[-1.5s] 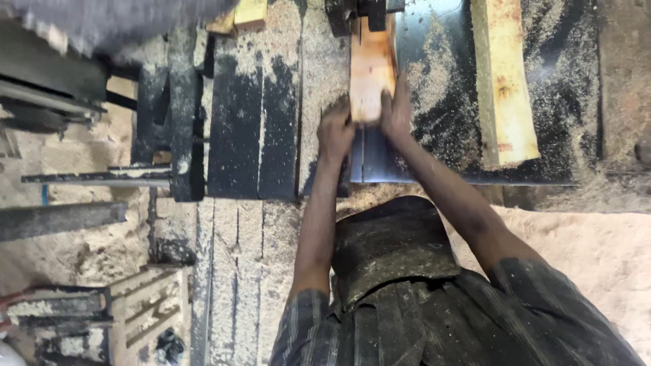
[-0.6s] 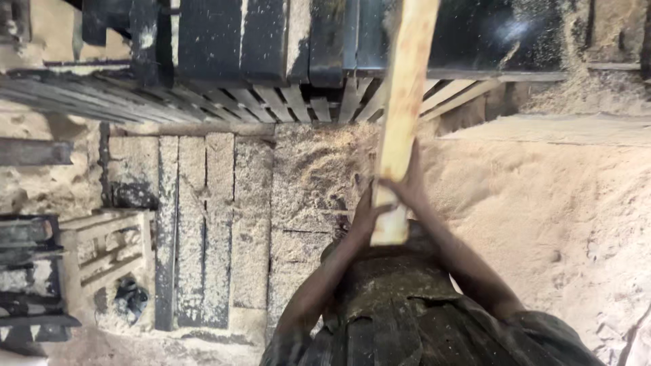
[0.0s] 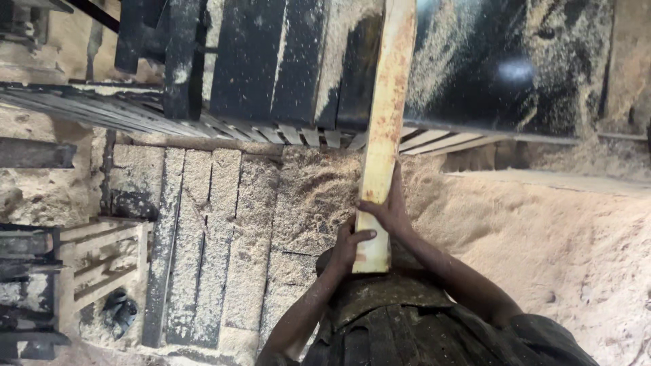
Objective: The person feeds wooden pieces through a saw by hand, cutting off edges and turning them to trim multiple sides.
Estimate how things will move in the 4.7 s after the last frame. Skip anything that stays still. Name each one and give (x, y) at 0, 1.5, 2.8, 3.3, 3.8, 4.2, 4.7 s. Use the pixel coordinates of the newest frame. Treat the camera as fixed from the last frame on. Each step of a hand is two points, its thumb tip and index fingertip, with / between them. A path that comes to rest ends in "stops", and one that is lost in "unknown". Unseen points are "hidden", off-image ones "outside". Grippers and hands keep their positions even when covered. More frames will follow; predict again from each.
orange curved wooden plank: (543, 34) (543, 34) (543, 34) (515, 85) (410, 135) (381, 136) (376, 55)
pale yellow wooden plank: (387, 127) (384, 61) (373, 3) (534, 31) stops
left hand: (372, 232)/(370, 217) (373, 181)/(353, 146) (362, 61)/(352, 36) (374, 136)/(358, 106) (392, 208)/(377, 186) (365, 237)/(363, 217) (367, 199)/(345, 165)
right hand: (357, 203)/(400, 160) (366, 148)/(395, 116) (405, 1)/outside (472, 78)/(509, 51) (381, 185)/(422, 149) (357, 214)/(395, 175) (355, 179)/(393, 144)

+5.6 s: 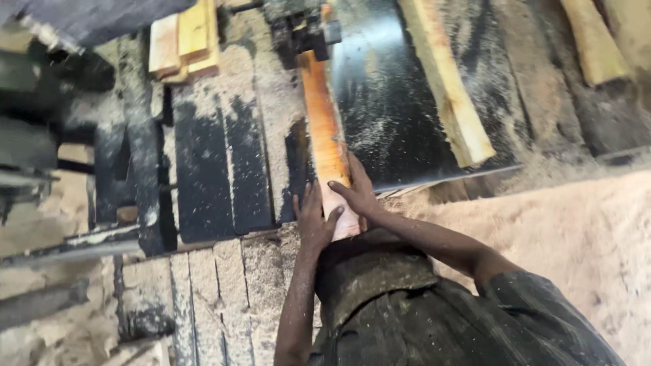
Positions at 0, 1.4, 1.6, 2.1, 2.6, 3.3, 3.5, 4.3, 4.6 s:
orange curved wooden plank: (323, 127) (331, 89) (416, 66) stops
pale yellow wooden plank: (446, 76) (446, 76) (443, 75) (345, 207) (335, 218) (320, 174) (315, 165) (299, 138) (287, 121)
left hand: (342, 210)/(316, 186) (324, 149)/(310, 133) (347, 189)/(324, 164) (348, 315)/(341, 282) (355, 323)/(349, 294) (335, 271)/(337, 243) (322, 252)/(327, 234) (316, 257)/(307, 242) (309, 230)/(298, 213)
right hand: (332, 187)/(350, 151) (388, 94)/(413, 57) (419, 104)/(447, 91) (325, 281)/(362, 235) (322, 279)/(354, 217) (304, 216)/(339, 169) (293, 198)/(328, 154) (312, 242)/(329, 205) (302, 211)/(318, 176)

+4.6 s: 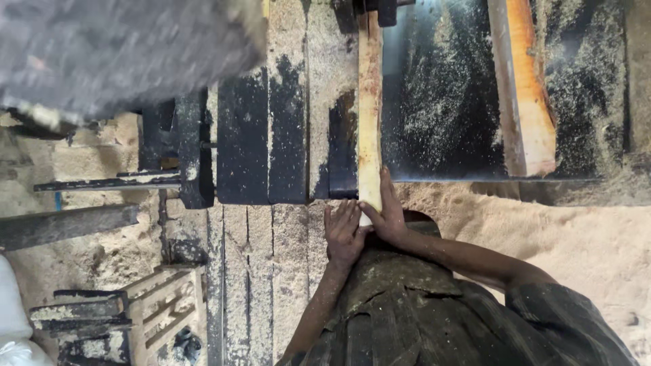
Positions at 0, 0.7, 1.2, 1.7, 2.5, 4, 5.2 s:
orange curved wooden plank: (521, 76) (521, 76) (464, 105) (373, 179) (357, 121) (393, 53) (523, 41)
pale yellow wooden plank: (370, 112) (363, 43) (363, 54) hidden hidden hidden (576, 70)
left hand: (368, 224)/(359, 205) (356, 115)/(353, 100) (415, 194)/(393, 169) (390, 284)/(390, 259) (366, 226)/(371, 203) (367, 135)/(362, 118) (426, 167)/(402, 142)
right hand: (363, 204)/(384, 171) (357, 92)/(374, 60) (447, 132)/(481, 109) (368, 257)/(402, 210) (348, 198)/(379, 154) (370, 96)/(386, 76) (482, 159)/(511, 158)

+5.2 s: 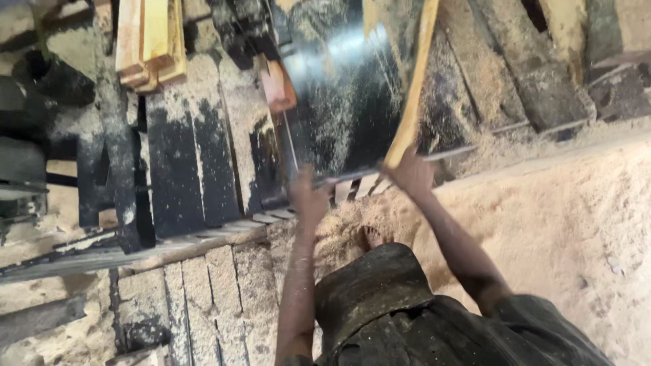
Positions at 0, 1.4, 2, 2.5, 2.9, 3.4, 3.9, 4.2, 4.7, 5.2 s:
orange curved wooden plank: (275, 79) (275, 79) (275, 79) (275, 79) (275, 79) (295, 155) (165, 185) (199, 146) (281, 164) (204, 120)
pale yellow wooden plank: (417, 81) (275, 167) (275, 136) (270, 112) (263, 101) hidden hidden hidden hidden hidden
left hand: (333, 183)/(311, 166) (325, 291)/(300, 256) (306, 223)/(281, 193) (291, 166)/(271, 138) (281, 132)/(261, 115) (359, 225)/(341, 205) (333, 263)/(304, 230) (314, 250)/(302, 237) (296, 263)/(290, 241) (300, 229)/(272, 207)
right hand: (382, 166)/(408, 160) (279, 231)/(303, 194) (291, 203)/(300, 171) (282, 150)/(286, 122) (313, 103)/(317, 78) (357, 185)/(368, 153) (283, 233)/(309, 184) (274, 232)/(294, 187) (261, 215)/(286, 186) (278, 205)/(289, 177)

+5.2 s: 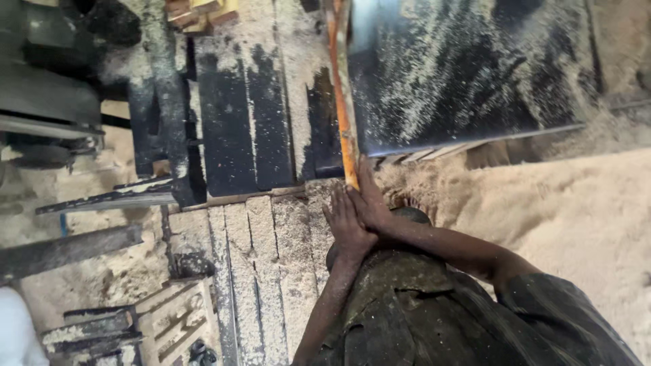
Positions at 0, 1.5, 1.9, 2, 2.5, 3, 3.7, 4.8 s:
orange curved wooden plank: (345, 107) outside outside hidden hidden hidden hidden hidden
left hand: (369, 215)/(343, 188) (347, 157)/(318, 122) (366, 155)/(338, 124) (365, 155)/(338, 124) (355, 159)/(327, 129) (352, 152)/(322, 123) (367, 175)/(329, 149) (372, 169)/(330, 148)
right hand: (348, 185)/(363, 156) outside (630, 37)/outside (629, 52)/outside outside outside outside (618, 31)/outside

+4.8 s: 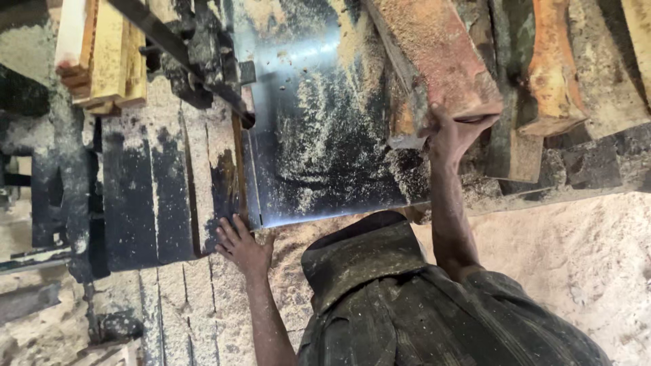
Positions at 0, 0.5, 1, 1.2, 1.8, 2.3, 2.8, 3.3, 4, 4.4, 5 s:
large reddish timber block: (432, 51) (461, 22) outside outside (456, 127) (442, 178) (464, 140) (432, 176) (418, 211) (397, 264) (375, 289)
left hand: (276, 232)/(232, 217) (276, 230)/(236, 219) (290, 233)/(250, 222) (292, 230)/(251, 220) (332, 212)/(297, 196) (434, 253)/(424, 236) (437, 224)/(439, 221) (446, 239)/(443, 238) (420, 258)/(404, 237) (397, 347)/(385, 322) outside

